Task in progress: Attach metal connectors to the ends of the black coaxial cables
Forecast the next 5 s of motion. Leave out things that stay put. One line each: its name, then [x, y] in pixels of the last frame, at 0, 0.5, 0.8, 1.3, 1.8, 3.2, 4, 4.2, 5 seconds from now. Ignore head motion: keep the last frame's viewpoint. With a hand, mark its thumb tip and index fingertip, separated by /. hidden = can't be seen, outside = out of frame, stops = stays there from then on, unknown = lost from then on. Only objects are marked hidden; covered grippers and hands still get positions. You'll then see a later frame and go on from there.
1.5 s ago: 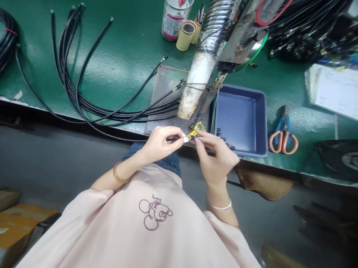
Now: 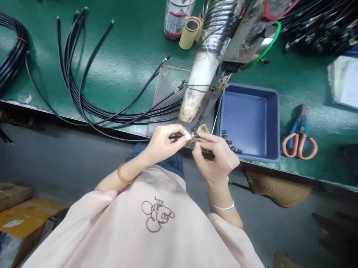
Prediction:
black coaxial cable: [87, 118] [87, 119] [87, 120] [87, 119] [86, 119] [85, 118] [85, 117] [84, 118] [79, 113]
thin solder wire: [219, 114] [217, 114] [216, 114] [216, 114] [216, 115] [216, 114] [217, 114] [217, 114] [229, 108]
left hand: [187, 137]/[185, 141] [186, 137]/[185, 140] [187, 137]/[187, 141] [188, 135]/[190, 138] [187, 140]/[188, 143] [191, 137]/[189, 141] [192, 139]/[187, 141] [189, 139]/[185, 143] [130, 40]/[121, 16]
right hand: [196, 141]/[196, 149] [194, 142]/[195, 149] [195, 141]/[195, 147] [197, 138]/[197, 146] [194, 140]/[195, 147] [195, 137]/[196, 143] [195, 138]/[195, 144] [194, 140]/[195, 147] [197, 138]/[194, 133]

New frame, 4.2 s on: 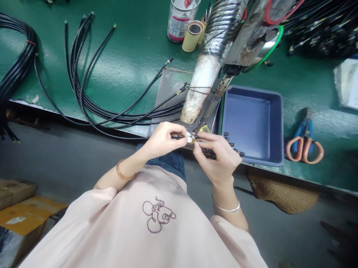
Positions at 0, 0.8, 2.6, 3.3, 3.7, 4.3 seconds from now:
bundle of black coaxial cables: [83, 100] [83, 100] [62, 168] [106, 123] [86, 119] [91, 122]
thin solder wire: [219, 115] [232, 110] [225, 115] [225, 115] [225, 115] [236, 127]
left hand: [190, 141]/[187, 144] [134, 44]/[126, 21] unknown
right hand: [195, 141]/[197, 148] [199, 139]/[196, 135] [128, 90]/[139, 76] [132, 135]/[136, 105] [219, 151]/[225, 142] [233, 161]/[230, 167]

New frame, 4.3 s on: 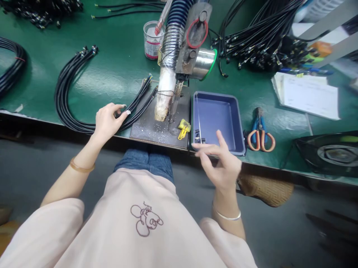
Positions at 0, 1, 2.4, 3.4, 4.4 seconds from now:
black coaxial cable: [84, 131] [78, 138] [87, 136] [83, 136] [83, 136]
thin solder wire: [199, 123] [207, 108] [187, 114] [189, 116] [189, 117]
left hand: [128, 111]/[126, 108] [167, 158]/[168, 160] [168, 143]/[167, 150] [171, 148]/[167, 148] [168, 142]/[167, 145]
right hand: [201, 151]/[199, 157] [206, 135]/[212, 141] [174, 144]/[170, 144] [174, 146]/[170, 144] [174, 142]/[175, 145]

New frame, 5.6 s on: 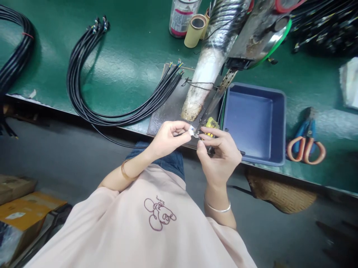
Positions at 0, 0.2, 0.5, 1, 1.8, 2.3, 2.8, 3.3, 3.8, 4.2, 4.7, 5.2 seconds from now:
small metal connector: [197, 136] [197, 136] [196, 137] [190, 142] [192, 144] [193, 145] [196, 142] [196, 140] [196, 137] [198, 133] [200, 136] [197, 136]
left hand: [192, 136]/[192, 139] [193, 137]/[192, 139] [191, 140]/[191, 142] [192, 142]/[185, 137] [194, 147]/[185, 141] [197, 150]/[186, 144] [200, 152]/[188, 146] [194, 142]/[186, 143] [197, 137]/[188, 140] [197, 134]/[191, 136] [196, 136]/[191, 138] [191, 140]/[189, 143]
right hand: [197, 140]/[199, 146] [197, 142]/[198, 147] [197, 146]/[196, 151] [194, 144]/[195, 148] [195, 146]/[196, 150] [209, 143]/[214, 151] [195, 144]/[197, 148] [195, 143]/[196, 147] [196, 143]/[198, 149] [196, 139]/[199, 146] [198, 141]/[200, 147] [197, 141]/[197, 145]

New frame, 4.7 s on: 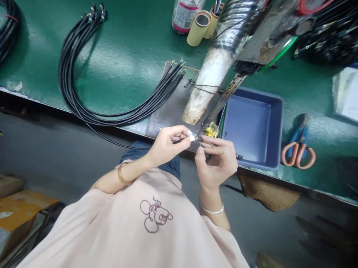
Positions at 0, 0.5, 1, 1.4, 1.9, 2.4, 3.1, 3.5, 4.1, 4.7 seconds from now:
black coaxial cable: [92, 129] [90, 130] [91, 131] [92, 131] [90, 131] [88, 132] [85, 132] stops
small metal connector: [200, 139] [197, 139] [199, 138] [199, 137] [195, 138] [195, 146] [197, 145] [194, 146] [194, 151] [198, 155]
thin solder wire: [222, 119] [221, 119] [223, 117] [224, 119] [223, 118] [217, 121] [218, 122] [219, 123] [219, 127] [214, 131]
left hand: [197, 140]/[191, 142] [191, 144]/[188, 146] [194, 140]/[193, 141] [194, 141]/[192, 142] [189, 143]/[187, 144] [188, 147]/[186, 148] [184, 145]/[182, 149] [186, 146]/[183, 152] [187, 150]/[183, 155] [188, 155]/[185, 157]
right hand: [197, 145]/[199, 151] [197, 144]/[197, 149] [197, 141]/[197, 145] [197, 142]/[197, 147] [197, 146]/[197, 151] [195, 148]/[193, 148] [200, 153]/[195, 146] [197, 151]/[191, 147] [197, 152]/[190, 148] [203, 155]/[200, 158]

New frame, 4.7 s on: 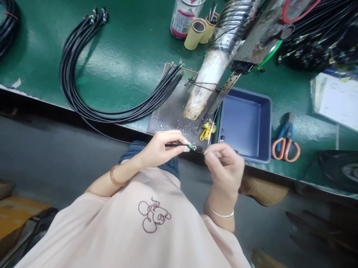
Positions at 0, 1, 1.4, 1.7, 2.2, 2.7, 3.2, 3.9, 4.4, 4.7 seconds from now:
small metal connector: [199, 149] [199, 138] [197, 135] [198, 132] [197, 134] [198, 135] [199, 132] [199, 133] [200, 134] [196, 137]
thin solder wire: [213, 127] [219, 119] [220, 115] [220, 114] [219, 114] [219, 114] [219, 114] [220, 115] stops
left hand: [190, 149]/[186, 152] [189, 138]/[188, 142] [190, 133]/[188, 139] [190, 132]/[189, 137] [189, 133]/[187, 138] [188, 135]/[188, 139] [189, 131]/[188, 137] [189, 133]/[190, 137] [189, 134]/[191, 137] [187, 136]/[186, 142]
right hand: [203, 149]/[201, 152] [208, 143]/[211, 142] [197, 141]/[199, 146] [198, 139]/[200, 144] [196, 142]/[198, 148] [198, 140]/[199, 144] [197, 138]/[200, 143] [196, 137]/[197, 141] [196, 140]/[197, 144] [194, 143]/[195, 148]

